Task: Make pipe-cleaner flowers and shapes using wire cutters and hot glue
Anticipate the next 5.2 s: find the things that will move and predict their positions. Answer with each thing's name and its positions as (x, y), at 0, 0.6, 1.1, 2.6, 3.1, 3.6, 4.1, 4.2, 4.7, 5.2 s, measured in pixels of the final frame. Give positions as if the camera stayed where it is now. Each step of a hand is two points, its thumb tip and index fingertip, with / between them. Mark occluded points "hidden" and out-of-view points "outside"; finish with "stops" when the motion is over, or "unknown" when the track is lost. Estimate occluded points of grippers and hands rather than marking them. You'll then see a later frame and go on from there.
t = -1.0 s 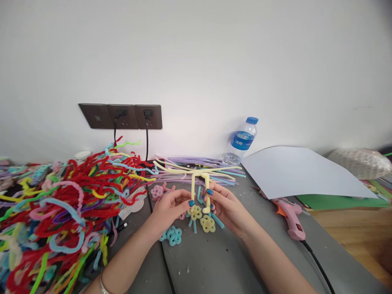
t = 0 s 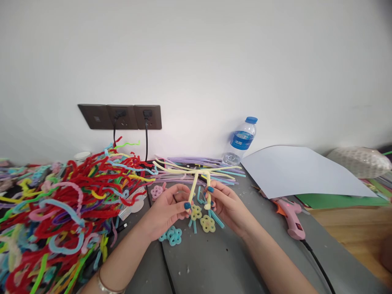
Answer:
bent pale yellow pipe cleaner: (200, 188) (200, 188) (201, 188) (193, 201) (195, 203) (192, 198) stops
left hand: (193, 203)/(188, 196) (192, 201)/(180, 197) (197, 202)/(191, 204) (189, 196)/(187, 194) (190, 196)/(186, 197) (185, 189)/(180, 193) (185, 195)/(185, 194) (186, 197)/(185, 196) (186, 196)/(189, 196) (187, 198)/(188, 190)
right hand: (208, 186)/(208, 192) (208, 187)/(209, 193) (207, 187)/(210, 193) (196, 197)/(198, 201) (200, 190)/(201, 195) (205, 186)/(204, 189) (202, 191)/(201, 192) (201, 192)/(201, 193) (199, 195)/(196, 193) (200, 193)/(201, 197)

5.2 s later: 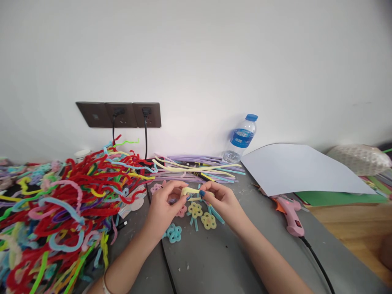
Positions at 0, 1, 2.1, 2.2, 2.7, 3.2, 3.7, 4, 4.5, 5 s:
bent pale yellow pipe cleaner: (192, 193) (193, 194) (196, 191) (196, 191) (192, 192) (192, 192) (191, 194) (195, 206) (192, 226) (193, 207)
left hand: (186, 196)/(188, 188) (189, 196)/(190, 190) (188, 198)/(193, 196) (188, 198)/(194, 196) (185, 193)/(186, 190) (185, 193)/(186, 190) (185, 193)/(187, 192) (184, 192)/(187, 194) (194, 201)/(194, 199) (191, 193)/(187, 194)
right hand: (199, 191)/(201, 195) (201, 190)/(201, 193) (199, 194)/(197, 191) (199, 194)/(195, 193) (201, 192)/(201, 193) (199, 192)/(201, 195) (197, 194)/(198, 198) (194, 202)/(194, 206) (191, 209)/(194, 214) (196, 198)/(201, 202)

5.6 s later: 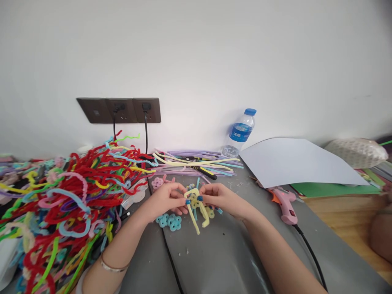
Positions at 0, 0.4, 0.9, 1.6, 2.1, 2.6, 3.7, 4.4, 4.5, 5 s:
bent pale yellow pipe cleaner: (197, 211) (198, 227) (201, 251) (198, 246) (195, 247) (193, 249) (192, 249) (194, 251) (194, 252) (195, 247)
left hand: (194, 201)/(188, 197) (193, 219)/(188, 219) (193, 240)/(189, 240) (206, 292)/(221, 283) (194, 275)/(203, 282) (193, 278)/(196, 283) (183, 267)/(195, 264) (183, 265)/(194, 267) (183, 265)/(194, 266) (190, 256)/(195, 261)
right hand: (195, 199)/(200, 202) (198, 216)/(202, 219) (208, 239)/(210, 244) (209, 237)/(211, 237) (209, 239)/(205, 230) (206, 236)/(202, 232) (212, 243)/(207, 239) (216, 249)/(204, 240) (216, 253)/(206, 243) (213, 252)/(208, 246)

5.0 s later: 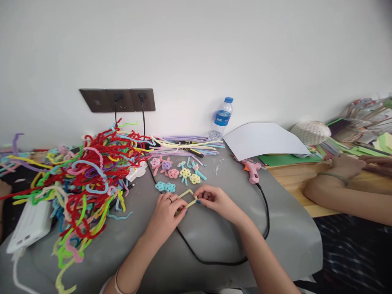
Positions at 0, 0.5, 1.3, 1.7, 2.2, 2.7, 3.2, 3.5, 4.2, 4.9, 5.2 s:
left hand: (182, 207)/(186, 209) (181, 205)/(186, 208) (190, 206)/(193, 207) (187, 206)/(190, 207) (190, 206)/(190, 212) (189, 205)/(188, 212) (191, 206)/(191, 211) (191, 206)/(192, 212) (192, 204)/(194, 210) (190, 203)/(192, 205) (189, 204)/(192, 200)
right hand: (198, 200)/(195, 198) (200, 200)/(195, 199) (199, 203)/(197, 206) (197, 208)/(197, 209) (196, 208)/(197, 211) (198, 210)/(205, 215) (199, 209)/(199, 212) (198, 209)/(199, 213) (198, 205)/(200, 205) (198, 202)/(196, 204) (201, 197)/(198, 200)

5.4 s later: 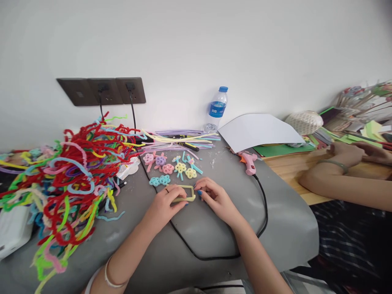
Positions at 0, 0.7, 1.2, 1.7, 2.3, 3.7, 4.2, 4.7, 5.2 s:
bent pale yellow pipe cleaner: (184, 193) (188, 197) (188, 198) (186, 197) (183, 187) (185, 185) (185, 185) (183, 183) (179, 182)
left hand: (184, 199)/(185, 200) (183, 201)/(187, 206) (184, 203)/(188, 209) (180, 201)/(185, 204) (179, 194)/(184, 196) (175, 195)/(179, 193) (179, 197)/(186, 194) (179, 193)/(182, 192) (178, 191)/(180, 191)
right hand: (199, 190)/(195, 193) (195, 194)/(194, 197) (196, 198)/(195, 201) (199, 185)/(199, 189) (187, 187)/(190, 192) (195, 183)/(197, 186) (195, 180)/(196, 180) (191, 180)/(193, 176) (185, 178)/(185, 179)

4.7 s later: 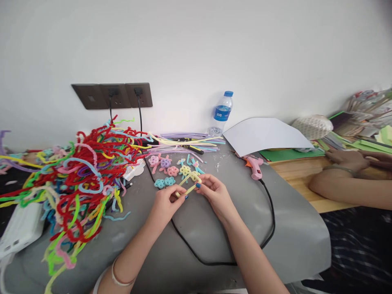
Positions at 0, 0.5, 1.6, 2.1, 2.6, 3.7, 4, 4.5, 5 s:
bent pale yellow pipe cleaner: (188, 185) (185, 184) (192, 188) (190, 192) (190, 183) (212, 164) (213, 164) (212, 164) (192, 188)
left hand: (184, 195)/(187, 195) (183, 194)/(185, 193) (170, 184)/(174, 182) unknown
right hand: (196, 183)/(197, 179) (190, 180)/(190, 182) (195, 183)/(191, 190) (193, 184)/(186, 191) (192, 184)/(189, 192) (217, 160)/(213, 163) (216, 159)/(214, 163) (215, 159)/(213, 165) (190, 180)/(191, 186)

